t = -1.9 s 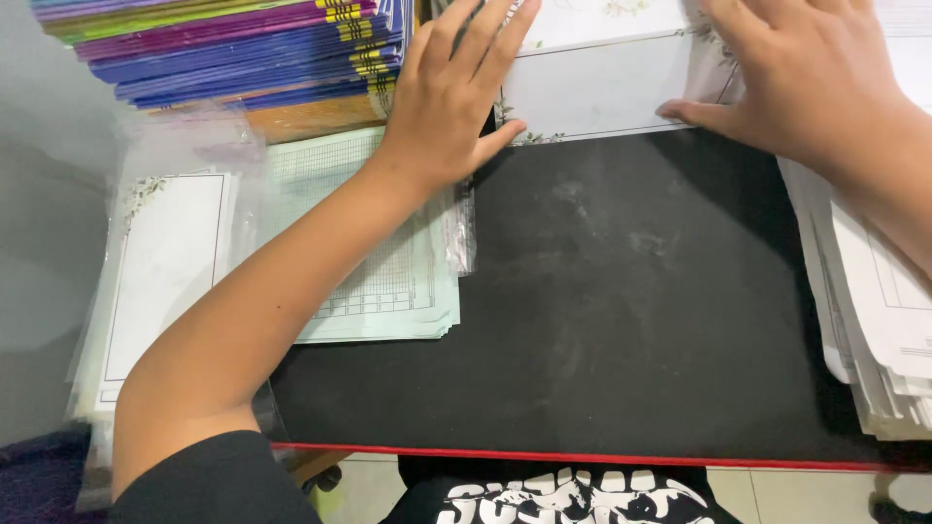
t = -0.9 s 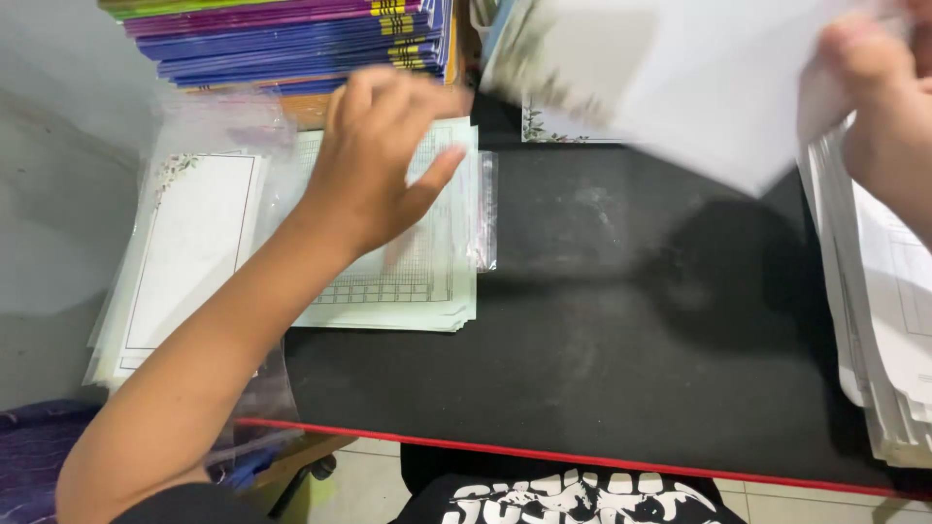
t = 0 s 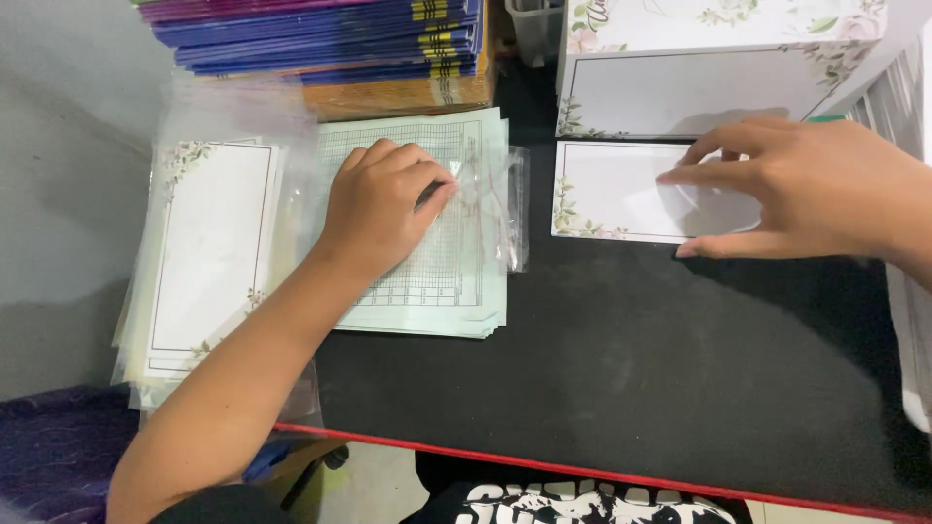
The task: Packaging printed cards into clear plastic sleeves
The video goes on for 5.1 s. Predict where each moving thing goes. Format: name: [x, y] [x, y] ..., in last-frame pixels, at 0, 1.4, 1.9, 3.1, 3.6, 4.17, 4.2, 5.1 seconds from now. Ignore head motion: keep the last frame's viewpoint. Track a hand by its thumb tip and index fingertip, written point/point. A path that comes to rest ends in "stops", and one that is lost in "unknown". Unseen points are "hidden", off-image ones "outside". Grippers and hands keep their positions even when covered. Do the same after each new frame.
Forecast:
clear plastic sleeve: [400, 211] [550, 282] [614, 321] [662, 334] [662, 334] [665, 330] [667, 329] [652, 323]
left hand: [451, 188]/[445, 186] [587, 230]/[586, 267] [638, 349]/[661, 280] [636, 404]/[681, 350] [601, 390]/[625, 290] [626, 401]/[645, 291] [625, 402]/[646, 293] [554, 365]/[572, 258]
right hand: [696, 252]/[674, 177] [714, 211]/[694, 159] [733, 401]/[710, 291] [681, 425]/[701, 298] [696, 386]/[718, 276] [664, 379]/[680, 277] [670, 378]/[684, 276] [702, 380]/[767, 276]

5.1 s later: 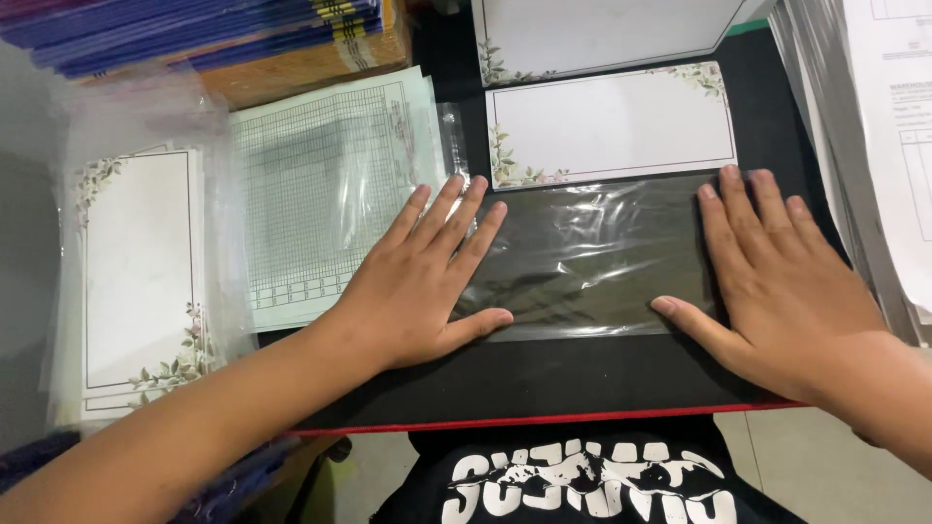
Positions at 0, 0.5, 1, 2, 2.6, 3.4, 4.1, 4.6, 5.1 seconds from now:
clear plastic sleeve: [600, 259] [613, 259] [617, 258] [623, 260] [598, 258] [591, 256] [607, 249] [610, 236] [594, 241]
left hand: [513, 320]/[511, 208] [532, 337]/[560, 256] [481, 311]/[470, 313] [454, 201]/[456, 187] [553, 322]/[558, 208] [537, 335]/[550, 225] [557, 351]/[592, 241] [552, 335]/[588, 235] [530, 318]/[553, 218]
right hand: [658, 307]/[706, 192] [687, 342]/[680, 232] [688, 348]/[691, 293] [755, 203]/[729, 162] [666, 251]/[644, 161] [644, 327]/[655, 204] [650, 328]/[677, 204] [664, 299]/[719, 178] [649, 309]/[700, 179]

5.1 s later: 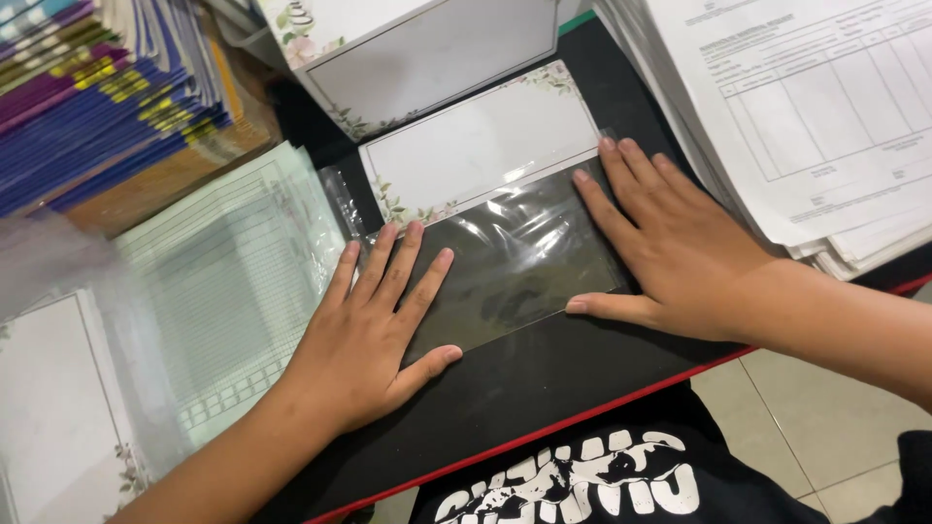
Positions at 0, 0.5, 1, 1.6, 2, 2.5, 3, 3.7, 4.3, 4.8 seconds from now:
clear plastic sleeve: [495, 262] [488, 288] [474, 334] [395, 264] [447, 231] [451, 201] [475, 191] [491, 190] [489, 226] [466, 259]
left hand: [459, 352]/[449, 252] [411, 342]/[425, 289] [327, 338]/[376, 360] [527, 357]/[533, 265] [498, 349]/[502, 254] [374, 321]/[301, 236] [345, 263]/[346, 253] [370, 261]/[347, 222] [302, 279]/[287, 248] [424, 328]/[395, 239]
right hand: [567, 309]/[572, 176] [628, 320]/[606, 279] [576, 220]/[529, 219] [500, 195]/[485, 194] [548, 153]/[500, 121] [540, 90]/[518, 57] [532, 53]/[503, 75] [581, 27]/[540, 25] [560, 131]/[497, 103] [541, 279]/[449, 178]

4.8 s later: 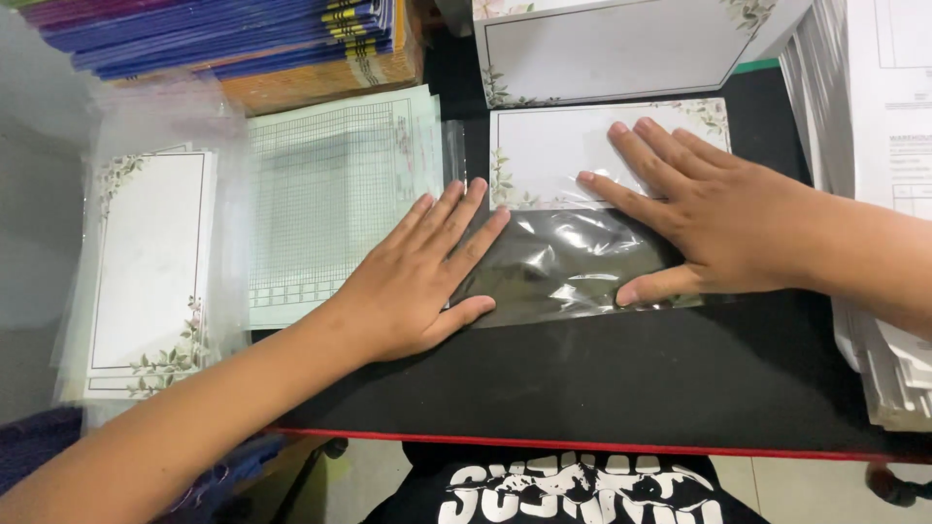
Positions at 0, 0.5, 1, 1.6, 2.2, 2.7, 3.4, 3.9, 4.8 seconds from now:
white floral-bordered card: [610, 154] [612, 162] [613, 171] [614, 166] [660, 125] [660, 195] [636, 200] [635, 188] [549, 209]
clear plastic sleeve: [561, 255] [530, 246] [473, 236] [475, 238] [441, 230] [396, 226] [365, 223] [367, 215] [373, 225]
left hand: [493, 303]/[504, 210] [461, 297]/[493, 246] [416, 287]/[445, 201] [554, 328]/[575, 230] [527, 306]/[527, 210] [474, 315]/[486, 207] [473, 310]/[488, 217] [470, 318]/[476, 210] [487, 337]/[500, 220]
right hand: [624, 302]/[578, 172] [645, 191]/[649, 110] [637, 185]/[687, 119] [652, 132]/[646, 100] [742, 50]/[711, 75] [699, 105]/[664, 125] [652, 162]/[608, 143] [648, 148]/[603, 124] [571, 162]/[542, 146]

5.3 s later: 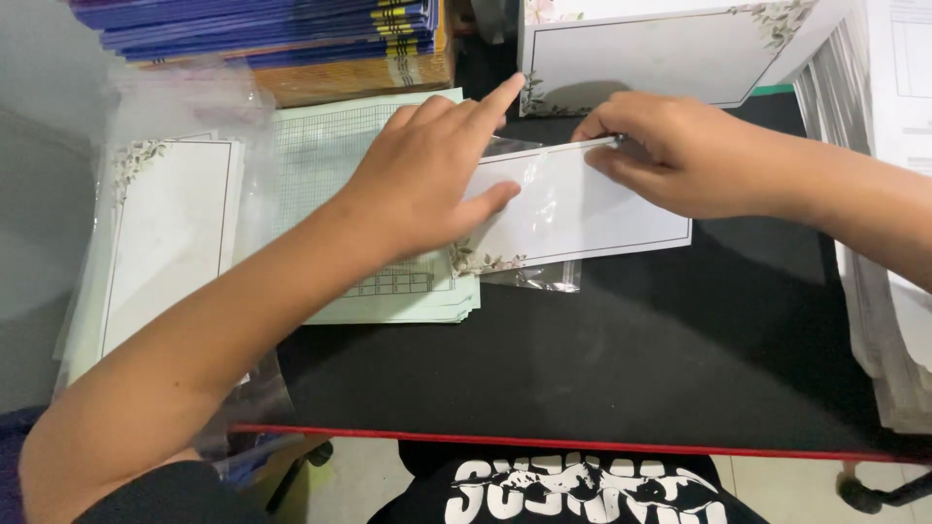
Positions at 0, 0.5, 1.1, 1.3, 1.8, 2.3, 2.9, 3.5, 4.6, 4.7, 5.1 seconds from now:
white floral-bordered card: [568, 207] [620, 99] [592, 139] [568, 108] [571, 127] [579, 148] [560, 170] [557, 192] [548, 270] [544, 274] [549, 266]
clear plastic sleeve: [422, 221] [563, 233] [572, 260] [568, 247] [545, 260] [536, 273] [533, 276] [523, 269] [547, 273] [544, 272] [549, 263]
left hand: [513, 196]/[522, 111] [542, 122]/[544, 116] [550, 182]/[566, 159] [535, 157]/[547, 126] [535, 169]/[545, 138] [538, 182]/[550, 153] [536, 182]/[549, 154] [536, 182]/[545, 168] [543, 166]/[549, 143] stops

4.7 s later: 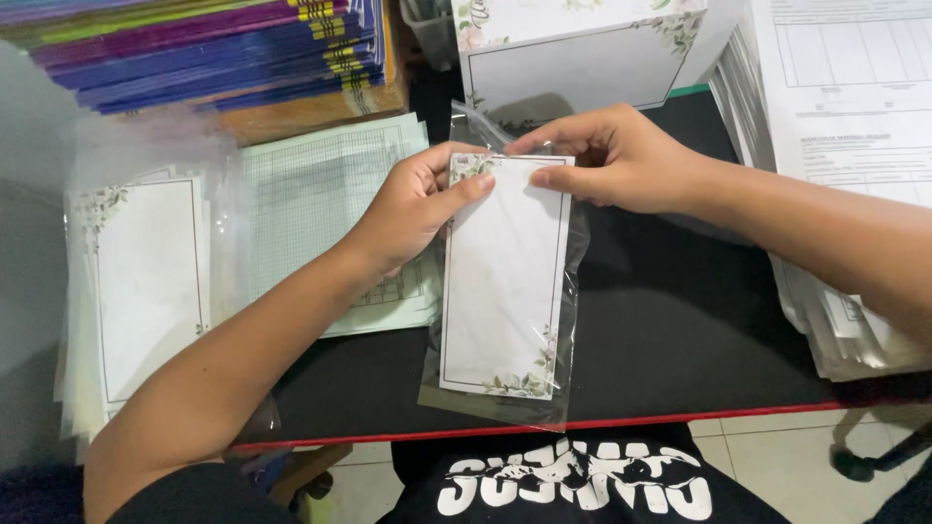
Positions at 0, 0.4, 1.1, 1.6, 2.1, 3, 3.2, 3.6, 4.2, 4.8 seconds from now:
white floral-bordered card: [505, 275] [508, 267] [511, 281] [522, 257] [525, 256] [524, 198] [525, 195] [544, 217] [532, 240] [535, 243]
clear plastic sleeve: [505, 274] [508, 264] [503, 264] [513, 233] [516, 225] [516, 172] [515, 174] [531, 196] [520, 214] [528, 243]
left hand: [492, 178]/[498, 156] [486, 174]/[495, 159] [476, 159]/[489, 154] [461, 145]/[478, 138] [459, 151]/[474, 140] [475, 167]/[474, 148] [478, 171]/[475, 146] [462, 148]/[471, 134] [463, 147]/[462, 122] [437, 146]/[467, 156]
right hand: [539, 178]/[519, 148] [541, 170]/[531, 155] [540, 160]/[533, 154] [548, 148]/[559, 127] [545, 143]/[547, 131] [566, 110]/[585, 21] [566, 97]/[574, 64] [554, 126]/[550, 124] [550, 130]/[523, 110] [568, 120]/[555, 141]

